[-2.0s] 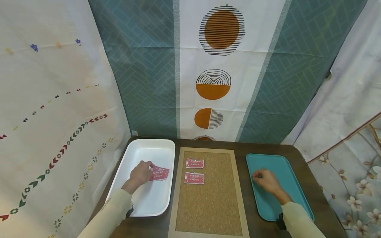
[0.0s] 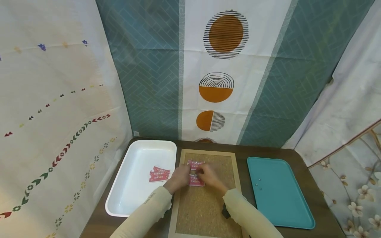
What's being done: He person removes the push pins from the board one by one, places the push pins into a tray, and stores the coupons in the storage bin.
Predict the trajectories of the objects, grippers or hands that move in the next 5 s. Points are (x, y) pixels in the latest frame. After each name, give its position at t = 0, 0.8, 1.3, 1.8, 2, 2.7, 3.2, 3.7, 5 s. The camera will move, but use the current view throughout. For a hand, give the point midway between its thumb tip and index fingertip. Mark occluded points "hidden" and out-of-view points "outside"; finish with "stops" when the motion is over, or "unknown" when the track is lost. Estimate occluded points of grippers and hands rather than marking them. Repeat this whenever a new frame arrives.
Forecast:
pink coupon: (196, 180) (196, 181) (196, 181) (196, 181) (196, 181) (196, 180) (195, 176) (192, 171) (177, 165)
small silver push pin: (195, 175) (195, 175) (195, 175) (195, 175) (195, 175) (196, 172) (203, 170) (210, 170) (235, 169)
left hand: (187, 175) (188, 178) (189, 179) (189, 178) (190, 178) (189, 175) (189, 169) (188, 165) (171, 161)
right hand: (195, 174) (194, 175) (195, 175) (195, 174) (195, 175) (195, 173) (200, 172) (209, 170) (234, 170)

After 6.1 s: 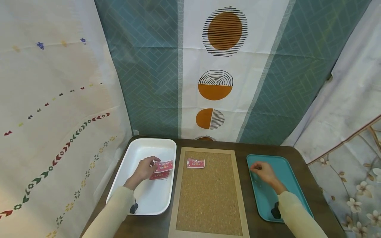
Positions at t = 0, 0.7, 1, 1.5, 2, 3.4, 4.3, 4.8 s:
small silver push pin: (251, 169) (255, 175) (254, 176) hidden hidden (255, 177) stops
left hand: (157, 164) (153, 169) (153, 170) (154, 165) (163, 159) (185, 156) (188, 160) (189, 161)
right hand: (250, 170) (254, 176) (253, 177) (250, 171) (237, 164) (211, 160) (198, 159) (195, 161)

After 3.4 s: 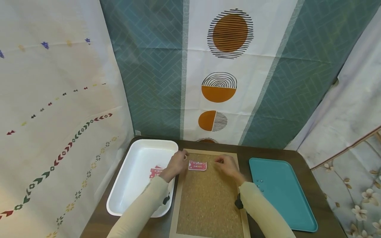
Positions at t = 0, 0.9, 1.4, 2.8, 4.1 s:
left hand: (187, 158) (190, 162) stops
right hand: (214, 163) (200, 161) (197, 163) stops

